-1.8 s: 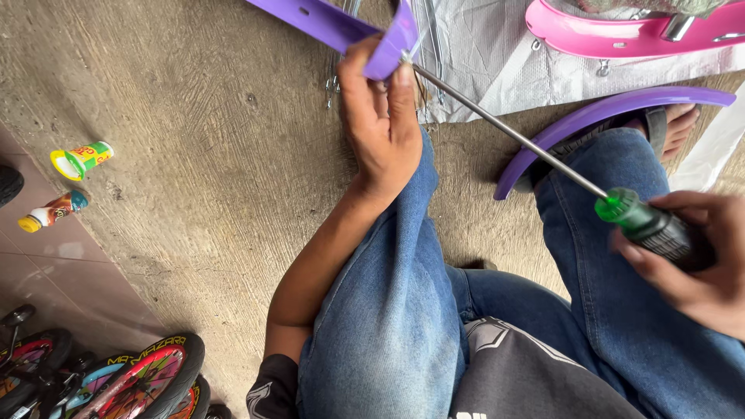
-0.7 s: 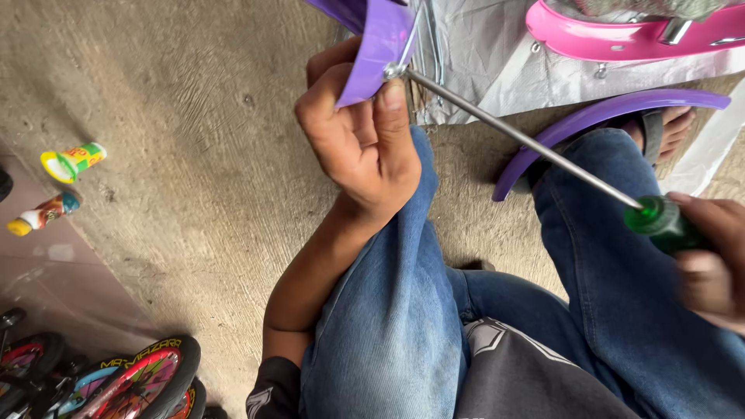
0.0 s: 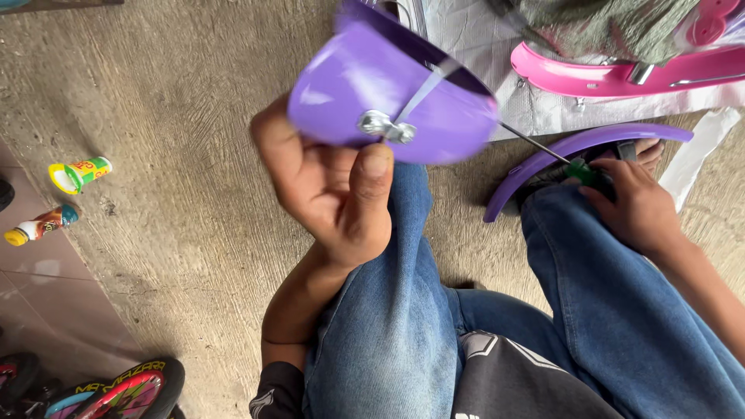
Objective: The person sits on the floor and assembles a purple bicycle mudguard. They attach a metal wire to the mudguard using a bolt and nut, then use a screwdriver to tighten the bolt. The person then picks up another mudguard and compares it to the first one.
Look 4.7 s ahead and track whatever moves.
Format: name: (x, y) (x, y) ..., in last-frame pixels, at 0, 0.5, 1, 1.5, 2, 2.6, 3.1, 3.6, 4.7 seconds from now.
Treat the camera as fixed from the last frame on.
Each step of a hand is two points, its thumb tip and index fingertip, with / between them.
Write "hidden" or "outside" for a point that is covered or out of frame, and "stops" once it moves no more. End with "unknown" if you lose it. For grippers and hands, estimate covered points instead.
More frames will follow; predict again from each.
long purple mudguard with wire stays: (390, 99) (502, 98) (549, 127) (540, 137) (536, 109) outside (234, 7) outside outside
long pink mudguard with wire stays: (623, 77) (623, 77) (623, 77) (623, 77) (623, 77) (623, 77) (623, 77) (623, 77) (712, 73)
left hand: (370, 152)/(312, 96) (462, 135)/(431, 55) (486, 53)/outside (452, 58)/(441, 42) (444, 49)/(412, 0) (424, 124)/(400, 75) (284, 54)/(305, 47) outside (334, 27)/(286, 13)
right hand: (588, 194)/(600, 167) (552, 210)/(564, 154) (605, 246)/(563, 198) (602, 231)/(544, 183) (541, 251)/(562, 178) (583, 78)/outside (624, 117)/(646, 53) (600, 125)/(604, 88) (577, 131)/(576, 115)

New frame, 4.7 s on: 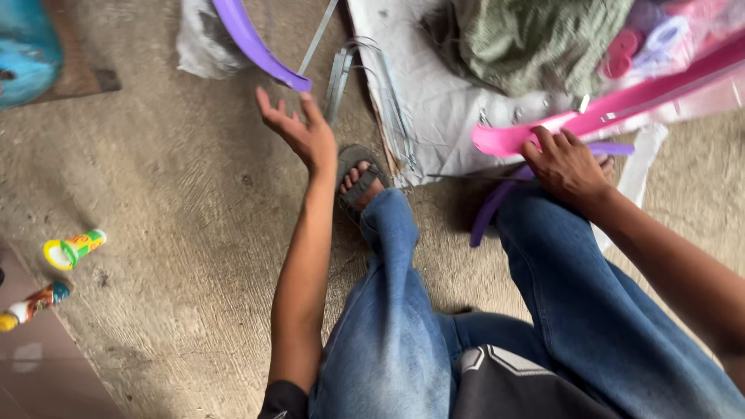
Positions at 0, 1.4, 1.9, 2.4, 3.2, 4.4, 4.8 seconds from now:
long pink mudguard with wire stays: (617, 107) (208, 60) (261, 75) stops
short purple mudguard: (521, 177) (521, 177) (521, 177) (521, 177) (531, 159) (465, 166) (439, 169)
left hand: (310, 93)/(267, 86) (206, 48)/(241, 49) (243, 88)/(243, 85) (385, 157)/(383, 145) (434, 183)/(434, 171) (462, 180)/(474, 156) (434, 160)/(447, 140)
right hand: (534, 157)/(531, 144) (530, 159)/(525, 125) unknown

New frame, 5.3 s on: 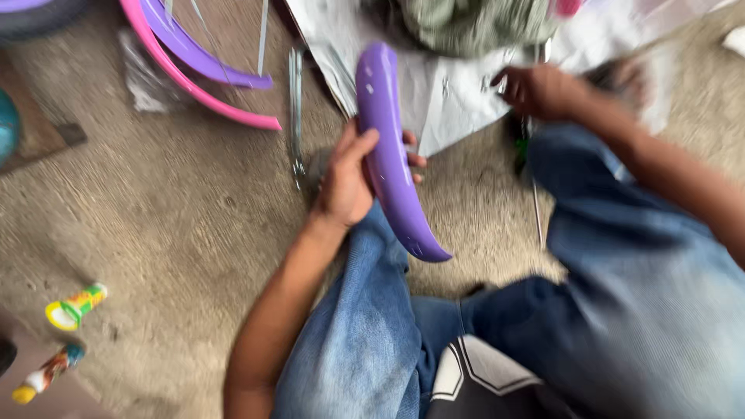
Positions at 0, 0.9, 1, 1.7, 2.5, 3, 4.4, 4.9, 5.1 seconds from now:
short purple mudguard: (387, 157) outside outside (465, 58) (452, 65) (465, 59) (461, 23) (476, 18) (491, 17)
left hand: (375, 128)/(390, 104) outside outside outside outside outside outside outside outside
right hand: (505, 95)/(499, 83) outside outside outside (504, 35)/(488, 28) outside unknown

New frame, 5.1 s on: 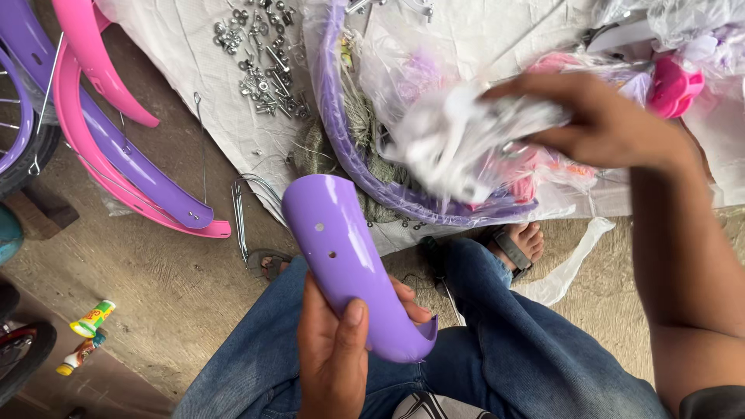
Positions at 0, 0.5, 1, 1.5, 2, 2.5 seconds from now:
short purple mudguard: (352, 274) (361, 264) (361, 264) (345, 268) (346, 264) (345, 256)
clear bag of white plastic parts: (466, 140) (406, 173) (415, 185) (415, 185) (397, 163) (406, 175)
left hand: (358, 301)/(363, 256) (365, 286)/(372, 249) (365, 288)/(372, 245) (351, 289)/(360, 249) (354, 293)/(360, 248) (358, 294)/(360, 252)
right hand: (523, 142)/(487, 94) (444, 251)/(421, 194) (438, 163)/(438, 130) (413, 139)/(404, 127) (386, 232)/(352, 186) (501, 142)/(515, 98)

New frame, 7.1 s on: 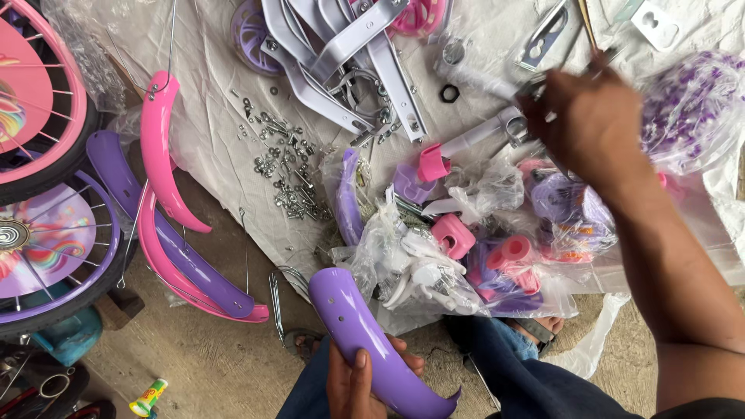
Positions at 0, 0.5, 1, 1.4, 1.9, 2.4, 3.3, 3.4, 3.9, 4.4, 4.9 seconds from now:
short purple mudguard: (367, 346) (374, 344) (371, 345) (386, 342) (373, 364) (372, 366) (368, 367) (339, 371) outside outside outside
plastic-wrapped purple mudguard: (350, 209) (350, 209) (350, 209) (350, 209) (350, 209) (350, 209) (350, 209) (350, 209) (350, 209) (479, 293) (353, 299)
pink and purple training wheels with brackets: hidden hidden hidden (550, 104) (517, 178) (535, 207) stops
metal brake caliper: (538, 102) (540, 160) stops
plastic-wrapped lavender stem post: hidden hidden hidden hidden (540, 14) (537, 22) (485, 123) (485, 123) hidden hidden hidden
left hand: (361, 349)/(361, 318) (368, 350)/(367, 319) (367, 351)/(371, 321) (386, 351)/(391, 318) (372, 375)/(375, 327) (372, 377)/(376, 335) (366, 385)/(372, 343) (342, 394)/(349, 350) outside outside outside/(262, 412)

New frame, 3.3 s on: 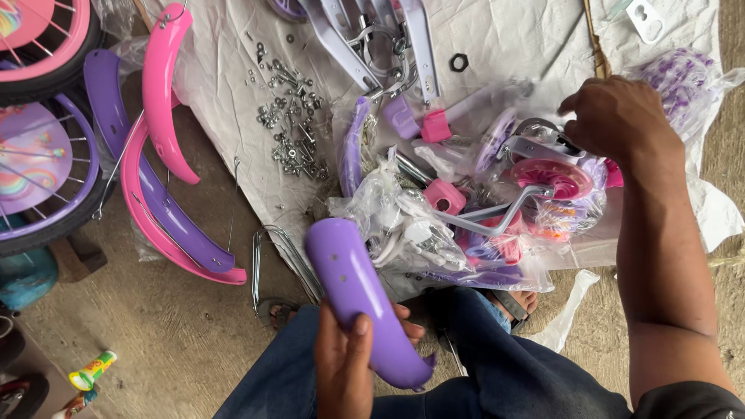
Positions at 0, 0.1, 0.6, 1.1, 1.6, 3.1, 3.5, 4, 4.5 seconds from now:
short purple mudguard: (361, 303) (333, 303) (196, 371) (190, 362) (232, 342) (295, 314) (237, 319) (143, 322) (204, 289)
plastic-wrapped purple mudguard: (352, 157) (352, 157) (352, 157) (462, 267) (354, 233) (402, 208) (402, 208) (408, 191) (432, 219)
left hand: (360, 315)/(365, 284) (336, 320)/(342, 288) (214, 405)/(219, 357) (215, 412)/(226, 363) (239, 385)/(251, 333) (289, 333)/(309, 299) (242, 366)/(251, 309) (149, 374)/(176, 300) (194, 316)/(220, 273)
right hand: (574, 128)/(560, 112) (575, 124)/(562, 114) (449, 284)/(432, 268) (447, 292)/(447, 284) (431, 337)/(408, 319) (427, 282)/(422, 270) (427, 287)/(414, 272) (427, 195)/(443, 149) (457, 253)/(547, 172)

